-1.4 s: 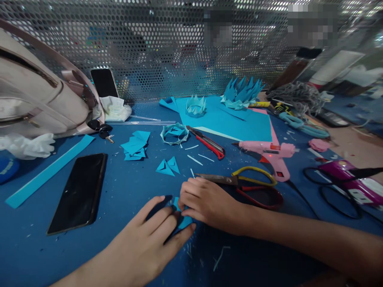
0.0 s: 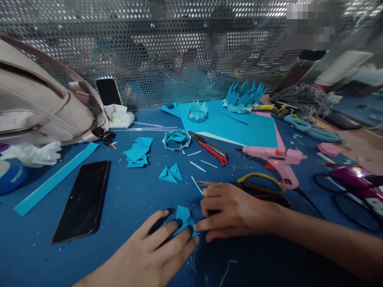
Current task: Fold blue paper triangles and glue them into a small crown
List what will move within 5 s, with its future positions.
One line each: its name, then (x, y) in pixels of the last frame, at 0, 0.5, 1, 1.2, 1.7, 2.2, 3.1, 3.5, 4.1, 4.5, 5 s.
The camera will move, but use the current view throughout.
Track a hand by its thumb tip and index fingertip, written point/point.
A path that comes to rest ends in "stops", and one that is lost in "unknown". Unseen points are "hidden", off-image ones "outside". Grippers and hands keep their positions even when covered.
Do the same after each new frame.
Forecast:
small folded blue paper piece: (186, 220) (186, 220) (187, 225) (187, 226) (188, 226) (192, 230) (187, 221) stops
left hand: (188, 263)/(199, 242) (187, 257)/(198, 241) (182, 255)/(193, 242) (184, 240)/(189, 237) (184, 252)/(189, 239) (189, 220)/(193, 225) (187, 277)/(193, 249) (184, 272)/(193, 241) outside/(195, 242) outside/(195, 241) outside/(196, 242)
right hand: (204, 243)/(198, 229) (201, 227)/(190, 216) (207, 256)/(196, 239) (209, 261)/(198, 244) (216, 262)/(200, 245) (218, 262)/(201, 243) (215, 257)/(199, 244) (213, 249)/(197, 234) (207, 240)/(193, 226) stops

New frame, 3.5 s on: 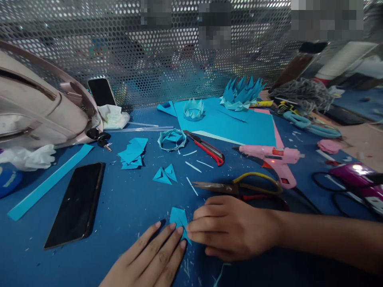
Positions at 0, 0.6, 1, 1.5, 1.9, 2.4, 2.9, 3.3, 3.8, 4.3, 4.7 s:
left hand: (175, 277)/(187, 244) outside/(189, 244) outside/(189, 243) outside/(190, 245) outside/(188, 243) (185, 286)/(188, 241) (176, 267)/(187, 241) outside/(188, 243) (174, 267)/(181, 227) (177, 280)/(183, 239) (178, 286)/(186, 243)
right hand: (205, 253)/(189, 237) (200, 243)/(186, 228) (201, 242)/(185, 228) (201, 244)/(186, 229) (209, 268)/(195, 249) (208, 261)/(193, 248) (207, 258)/(193, 245) (206, 257)/(192, 244) (207, 258)/(192, 248) (202, 248)/(186, 234) (198, 240)/(183, 227)

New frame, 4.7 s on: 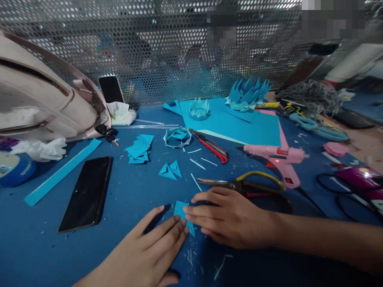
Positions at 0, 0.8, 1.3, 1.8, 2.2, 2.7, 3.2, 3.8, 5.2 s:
small folded blue paper piece: (183, 216) (183, 216) (183, 216) (183, 216) (184, 217) (184, 220) (186, 226) (194, 235) (195, 228)
left hand: (182, 273)/(190, 235) outside/(195, 237) (193, 281)/(196, 240) (184, 277)/(189, 232) outside/(187, 228) outside/(195, 239) (182, 274)/(191, 243) (186, 229)/(189, 226) (193, 258)/(206, 246)
right hand: (202, 231)/(188, 220) (201, 232)/(187, 220) (202, 234)/(187, 222) (198, 232)/(184, 220) (198, 236)/(184, 220) (201, 234)/(186, 222) (191, 227)/(180, 214) (199, 229)/(197, 228) (197, 226)/(200, 221)

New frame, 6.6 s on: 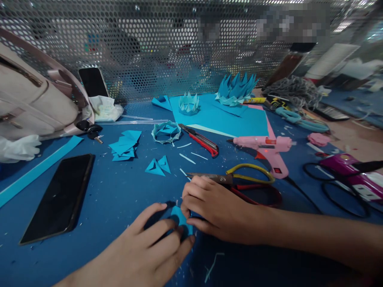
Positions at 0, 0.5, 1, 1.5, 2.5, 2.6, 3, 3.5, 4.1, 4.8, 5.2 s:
left hand: (182, 255)/(196, 238) (184, 256)/(196, 238) (181, 253)/(189, 246) (182, 253)/(188, 249) (186, 258)/(195, 246) (185, 259)/(194, 247) (186, 258)/(195, 247) (186, 260)/(194, 246) (185, 256)/(193, 246) (185, 257)/(195, 242) (184, 254)/(195, 242)
right hand: (186, 220)/(186, 216) (185, 219)/(187, 214) (190, 232)/(186, 228) (190, 235)/(188, 233) (190, 240)/(188, 234) (190, 240)/(187, 234) (189, 240)/(188, 234) (191, 223)/(187, 223) (192, 222)/(187, 222) (191, 211)/(185, 217) (199, 231)/(195, 225)

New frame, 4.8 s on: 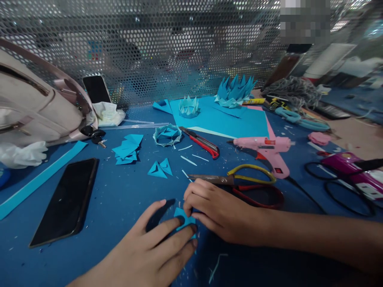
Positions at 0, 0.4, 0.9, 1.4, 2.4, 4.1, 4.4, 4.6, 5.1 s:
small folded blue paper piece: (186, 222) (185, 220) (184, 219) (187, 224) (192, 233) (184, 226) stops
left hand: (189, 257)/(198, 244) (188, 254)/(197, 243) (188, 253)/(196, 244) (190, 258)/(199, 249) (184, 237)/(187, 245) unknown
right hand: (193, 213)/(188, 219) (202, 232)/(198, 226) (200, 226)/(196, 219) (208, 257)/(208, 240) (213, 268)/(202, 256) (210, 265)/(198, 256) (209, 265)/(196, 255) (207, 255)/(193, 249) (208, 262)/(194, 253)

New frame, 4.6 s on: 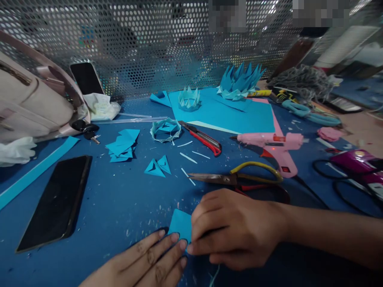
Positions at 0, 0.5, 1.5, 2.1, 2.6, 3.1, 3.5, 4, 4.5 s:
left hand: (168, 281)/(187, 261) outside/(189, 267) unknown
right hand: (208, 266)/(193, 257) (208, 272)/(194, 261) (208, 268)/(193, 258) (206, 257)/(191, 247) (206, 259)/(192, 249) (205, 257)/(192, 249) (208, 263)/(191, 250) stops

